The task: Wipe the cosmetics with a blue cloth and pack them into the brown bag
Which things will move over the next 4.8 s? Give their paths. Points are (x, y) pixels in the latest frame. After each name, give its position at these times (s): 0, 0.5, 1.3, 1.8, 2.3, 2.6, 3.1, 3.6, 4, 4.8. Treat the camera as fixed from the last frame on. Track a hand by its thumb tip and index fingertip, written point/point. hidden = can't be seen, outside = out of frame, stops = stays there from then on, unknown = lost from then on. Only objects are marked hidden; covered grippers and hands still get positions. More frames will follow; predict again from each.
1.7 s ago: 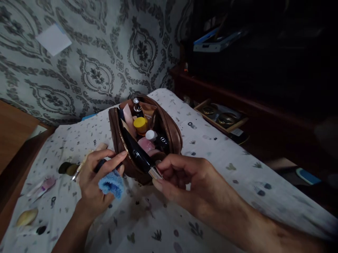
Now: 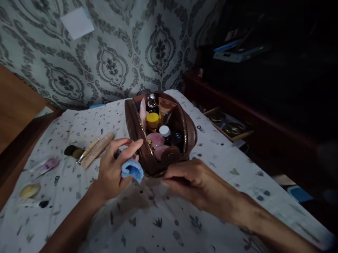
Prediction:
blue cloth: (132, 170) (83, 150) (74, 157) (72, 171) (99, 192) (107, 193) (101, 192) (107, 192) (106, 192) (105, 195)
small black-lidded jar: (78, 153) hidden hidden (81, 166) (102, 175) (118, 181) (108, 179) (106, 176) (108, 176) (114, 178)
brown cosmetic bag: (160, 134) (155, 138) stops
left hand: (135, 157)/(143, 141) (83, 152)/(85, 143) (75, 159)/(75, 154) (76, 169)/(74, 164) (99, 185)/(106, 173) (105, 176)/(113, 169) (101, 174)/(108, 167) (109, 182)/(111, 166) (103, 177)/(111, 171) (103, 176)/(114, 169)
right hand: (162, 178)/(173, 193) (132, 198)/(134, 209) (99, 199)/(106, 205) (97, 191)/(104, 185) (98, 196)/(104, 177) (100, 201)/(108, 178) (100, 199)/(110, 174) (101, 188)/(105, 176) (103, 184)/(105, 183) (109, 188)/(113, 173)

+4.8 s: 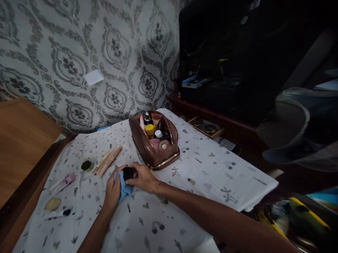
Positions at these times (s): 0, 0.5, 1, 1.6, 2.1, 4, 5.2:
blue cloth: (123, 187) (129, 125) (130, 126) (137, 120) (137, 120) (130, 133) (130, 135)
small black-lidded jar: (128, 174) (130, 177) (130, 176) (130, 176) (130, 176) (130, 176) (141, 133)
left hand: (121, 170)/(126, 168) (133, 117)/(135, 117) (143, 118)/(144, 119) (141, 119)/(140, 122) (139, 119)/(139, 122) (141, 121)/(138, 125) (142, 120)/(141, 123)
right hand: (125, 183)/(127, 171) (129, 185)/(130, 174) (138, 155)/(137, 159) (149, 128)/(148, 127) (147, 126)/(146, 126) (133, 143)/(132, 147) (139, 142)/(137, 129)

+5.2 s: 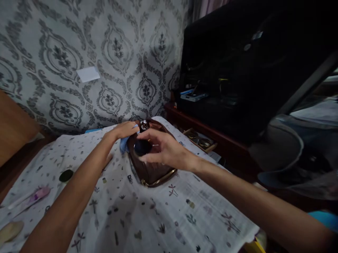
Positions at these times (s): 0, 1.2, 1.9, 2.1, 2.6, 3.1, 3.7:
blue cloth: (124, 143) (125, 142) (127, 151) (127, 154) stops
small black-lidded jar: (142, 147) (149, 144) (150, 137) (150, 140) (148, 143) (147, 143) hidden
left hand: (139, 128)/(137, 131) (141, 129)/(138, 132) (149, 134)/(144, 138) (148, 135)/(142, 140) (146, 135)/(140, 140) stops
right hand: (139, 160)/(138, 142) (152, 148)/(148, 142) (146, 142)/(148, 135) (149, 145)/(149, 137) (148, 147)/(147, 142) (151, 145)/(148, 141) (151, 146)/(147, 143)

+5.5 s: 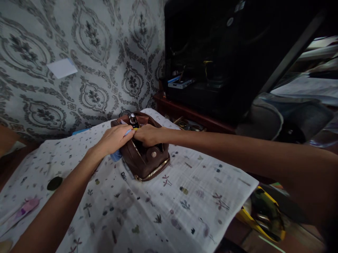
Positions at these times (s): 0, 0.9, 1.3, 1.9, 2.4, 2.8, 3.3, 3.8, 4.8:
blue cloth: (116, 155) (117, 155) (116, 151) (102, 189) (46, 207) outside (40, 208) (52, 188) (93, 215)
green jar with dark lid: (55, 184) (55, 184) (55, 184) (55, 184) (55, 184) (55, 184) (55, 184) (55, 183) (105, 206)
round pale yellow cosmetic: (5, 247) (5, 247) (5, 247) (5, 247) (5, 247) (28, 233) (54, 216) stops
left hand: (134, 131)/(131, 136) (132, 130)/(131, 133) (116, 127)/(122, 126) (109, 188)/(107, 176) (43, 206)/(50, 198) (0, 248)/outside (51, 202)/(53, 200) (57, 184)/(57, 178) (102, 189)/(106, 193)
right hand: (143, 143)/(137, 142) (140, 134)/(139, 135) (137, 132)/(136, 135) (118, 177)/(127, 186) (86, 219)/(101, 220) (91, 217)/(104, 218) (100, 215)/(108, 221) (101, 214)/(109, 218) (94, 231)/(102, 207)

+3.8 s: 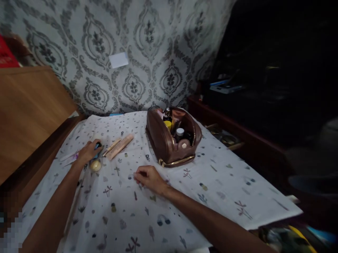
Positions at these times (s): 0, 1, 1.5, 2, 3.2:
blue cloth: (97, 148) (132, 171) (133, 172) hidden (163, 129)
green jar with dark lid: (98, 145) (138, 170) (141, 159) (142, 159) (155, 176)
left hand: (100, 146)/(100, 143) (141, 156)/(140, 162) (137, 152)/(140, 151) unknown
right hand: (132, 176)/(136, 181) (137, 178)/(136, 170) (150, 155)/(141, 159) (148, 155)/(142, 152) (157, 188)/(152, 164)

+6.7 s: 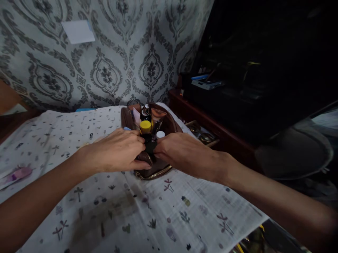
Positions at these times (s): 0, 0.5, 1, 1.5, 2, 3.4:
blue cloth: (127, 129) (129, 161) (20, 182) (31, 220) (85, 214) (103, 218)
round pale yellow cosmetic: hidden hidden (29, 199) (64, 200) (97, 200) (107, 195)
left hand: (148, 164)/(138, 155) (152, 155)/(147, 146) (24, 151)/(35, 148) (40, 194)/(47, 182) (100, 204)/(104, 189) (105, 178)/(108, 186)
right hand: (160, 152)/(162, 158) (158, 153)/(161, 159) (154, 158)/(151, 157) (102, 211)/(102, 216) (99, 202)/(98, 203) (104, 207)/(105, 180)

